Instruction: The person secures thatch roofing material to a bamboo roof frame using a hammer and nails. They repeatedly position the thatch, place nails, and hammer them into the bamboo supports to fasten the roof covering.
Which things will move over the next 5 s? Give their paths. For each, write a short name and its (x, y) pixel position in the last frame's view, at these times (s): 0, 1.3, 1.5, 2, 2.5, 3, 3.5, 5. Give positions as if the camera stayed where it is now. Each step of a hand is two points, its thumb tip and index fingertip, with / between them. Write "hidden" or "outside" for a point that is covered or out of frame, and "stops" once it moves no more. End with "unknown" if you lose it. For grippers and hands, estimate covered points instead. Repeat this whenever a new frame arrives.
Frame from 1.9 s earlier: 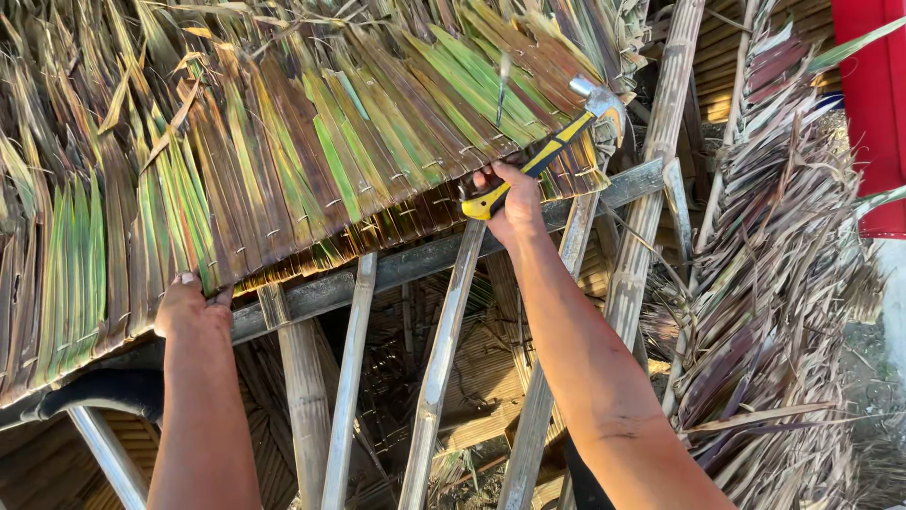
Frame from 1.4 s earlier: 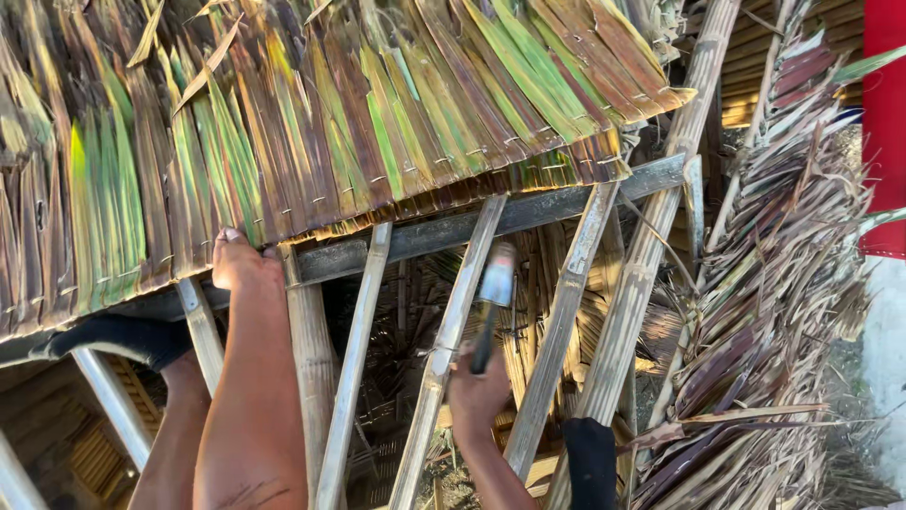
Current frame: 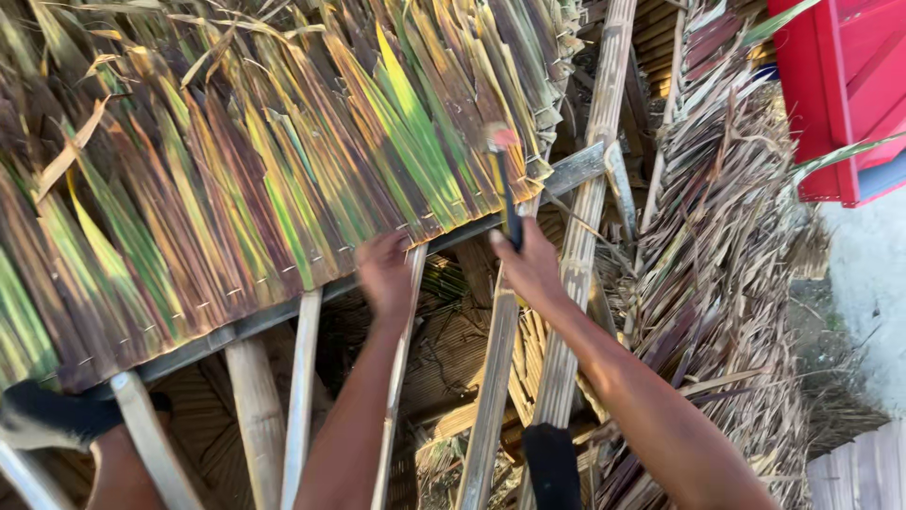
yellow and black claw hammer: (508, 203) (558, 225) (561, 223) (555, 171) (560, 235) (542, 222) (561, 206) outside
green and brown palm thatch panel: (255, 213) (255, 213) (300, 192) (242, 209) (283, 216) (281, 217) (159, 292) (159, 292)
left hand: (397, 247)/(398, 236) (490, 209)/(490, 202) (450, 228)/(450, 232) (429, 186)/(432, 187) (442, 225)/(435, 231) (442, 227)/(438, 234) (441, 228)/(447, 235) outside
right hand: (498, 244)/(512, 245) (569, 255)/(575, 270) (565, 250)/(574, 267) (573, 216)/(578, 230) (565, 264)/(573, 281) (556, 254)/(557, 270) (560, 237)/(563, 245) outside

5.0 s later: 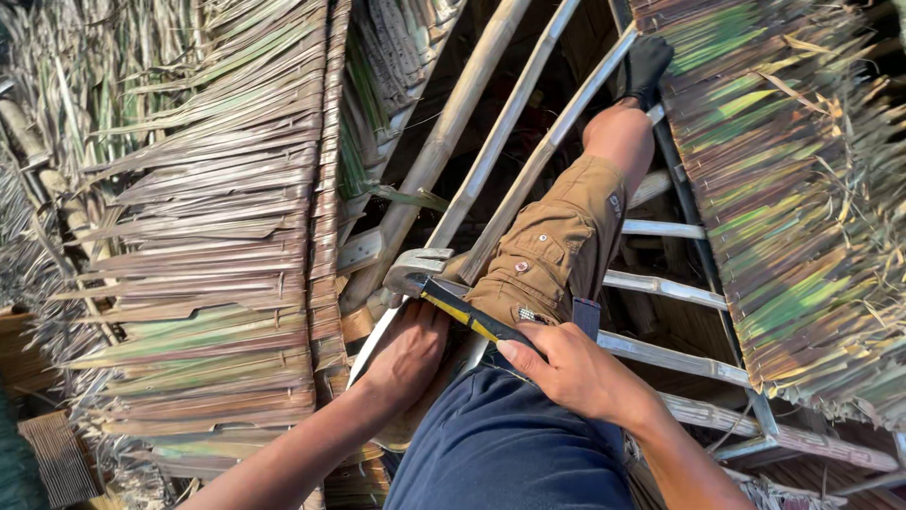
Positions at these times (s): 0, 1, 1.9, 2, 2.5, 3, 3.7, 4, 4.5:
yellow and black claw hammer: (467, 313) (668, 289) (650, 261) (650, 260) (635, 265) (644, 260) (665, 248) (646, 248) (663, 249)
left hand: (429, 335)/(439, 307) (605, 247)/(587, 248) (616, 226)/(619, 226) (617, 225)/(620, 226) (598, 203)/(584, 200) (585, 206)/(568, 202) (584, 203)/(579, 203) (588, 204)/(590, 204) (612, 208)/(613, 209)
right hand: (502, 343)/(513, 350) (659, 309)/(651, 330) (644, 273)/(633, 284) (641, 270)/(630, 282) (625, 281)/(615, 290) (637, 278)/(623, 290) (657, 260)/(641, 271) (641, 258)/(634, 271) (651, 263)/(639, 280)

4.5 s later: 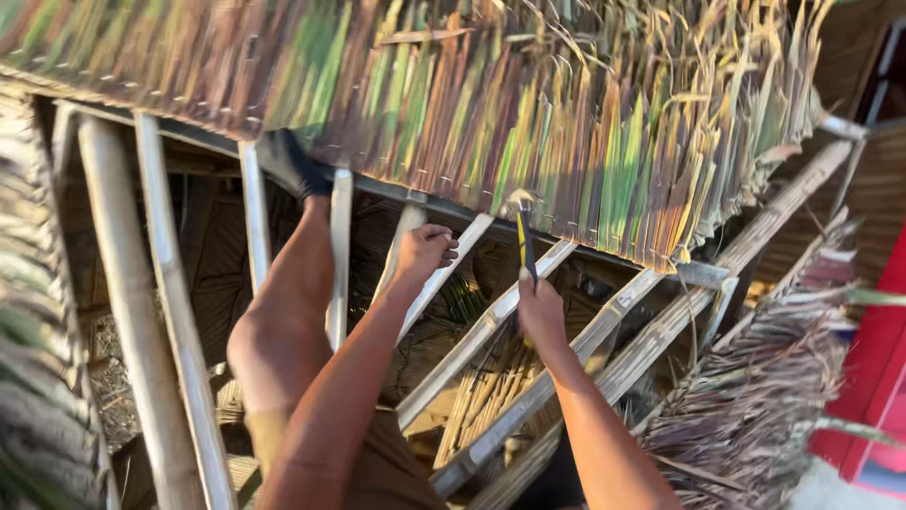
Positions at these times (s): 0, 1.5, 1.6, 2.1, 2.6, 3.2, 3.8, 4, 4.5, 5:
yellow and black claw hammer: (525, 248) outside outside outside outside (67, 316) (130, 173) (101, 158) (48, 146) (160, 188)
left hand: (445, 238)/(449, 235) outside outside outside (33, 356)/(35, 350) (149, 374)/(140, 363) (168, 371)/(162, 363) (172, 362)/(166, 356) (176, 359)/(172, 354) (181, 359)/(174, 348)
right hand: (522, 275)/(525, 297) outside outside outside outside (65, 342)/(137, 341) (137, 210)/(207, 244) (113, 202)/(182, 241) (68, 211)/(145, 252) (168, 237)/(217, 273)

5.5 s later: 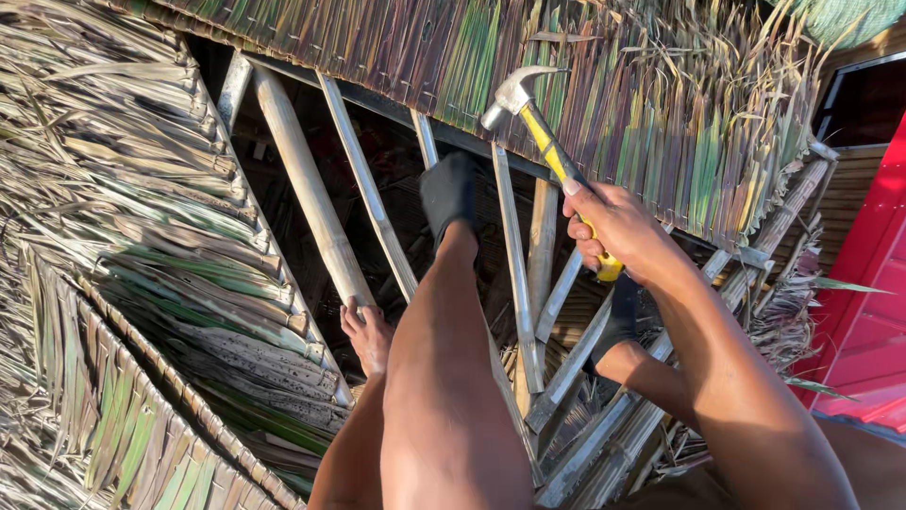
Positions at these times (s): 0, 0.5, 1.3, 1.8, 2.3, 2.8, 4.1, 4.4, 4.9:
yellow and black claw hammer: (555, 159) (541, 178) (540, 188) (521, 190) (528, 182) (518, 185) (533, 160) (518, 196) (654, 245)
left hand: (381, 314)/(375, 309) (367, 322)/(363, 317) (393, 202)/(401, 201) (484, 164)/(486, 163) (482, 163)/(486, 162) (474, 160)/(476, 156) (439, 156)/(429, 161) (440, 161)/(432, 162) (364, 173)/(369, 156)
right hand: (567, 187)/(570, 217) (553, 207)/(551, 228) (541, 206)/(538, 228) (524, 207)/(526, 225) (529, 198)/(525, 216) (519, 200)/(517, 220) (526, 187)/(522, 196) (524, 217)/(525, 237) (715, 302)/(702, 331)

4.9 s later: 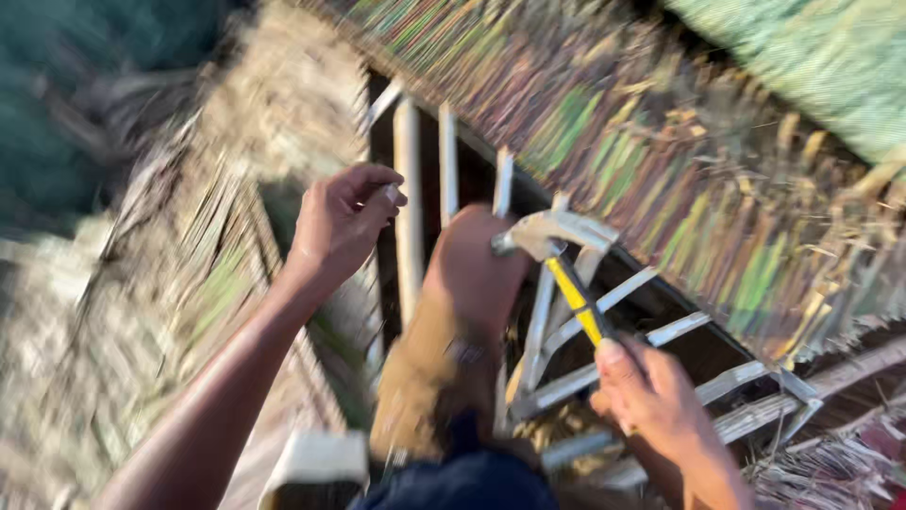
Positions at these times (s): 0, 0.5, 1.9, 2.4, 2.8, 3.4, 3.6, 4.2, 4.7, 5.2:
yellow and black claw hammer: (578, 297) (322, 498) (496, 215) (488, 168) (473, 168) (469, 159) (458, 159) (462, 166) (460, 160) (448, 138)
left hand: (395, 197)/(403, 189) (323, 488)/(318, 453) (406, 144)/(403, 140) (420, 119)/(420, 111) (420, 135)/(419, 129) (431, 145)/(431, 138) (432, 145)/(432, 139) (411, 118)/(398, 125) (403, 121)/(393, 123) (399, 111)/(389, 113)
right hand: (606, 347)/(600, 371) outside/(414, 498) (499, 222)/(501, 245) (490, 175)/(493, 198) (474, 183)/(476, 199) (469, 173)/(473, 188) (463, 178)/(470, 194) (463, 176)/(466, 195) (459, 171)/(460, 193) (451, 165)/(455, 186)

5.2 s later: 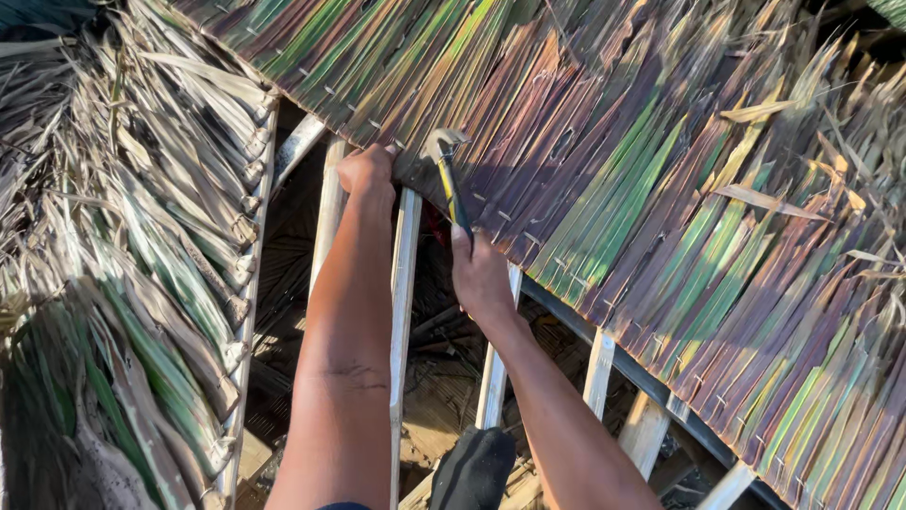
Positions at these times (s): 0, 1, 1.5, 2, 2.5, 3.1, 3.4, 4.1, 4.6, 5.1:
yellow and black claw hammer: (454, 205) outside outside outside outside outside outside (761, 472) outside (736, 418)
brown and purple palm thatch panel: hidden outside outside outside outside (513, 184) (700, 342) (684, 323) (846, 345) (695, 288)
left hand: (394, 150)/(381, 152) (106, 445)/(121, 438) outside outside outside (699, 342)/(741, 291) (694, 407)/(729, 386) (623, 404)/(628, 370) (723, 304)/(712, 282) (532, 274)/(531, 268)

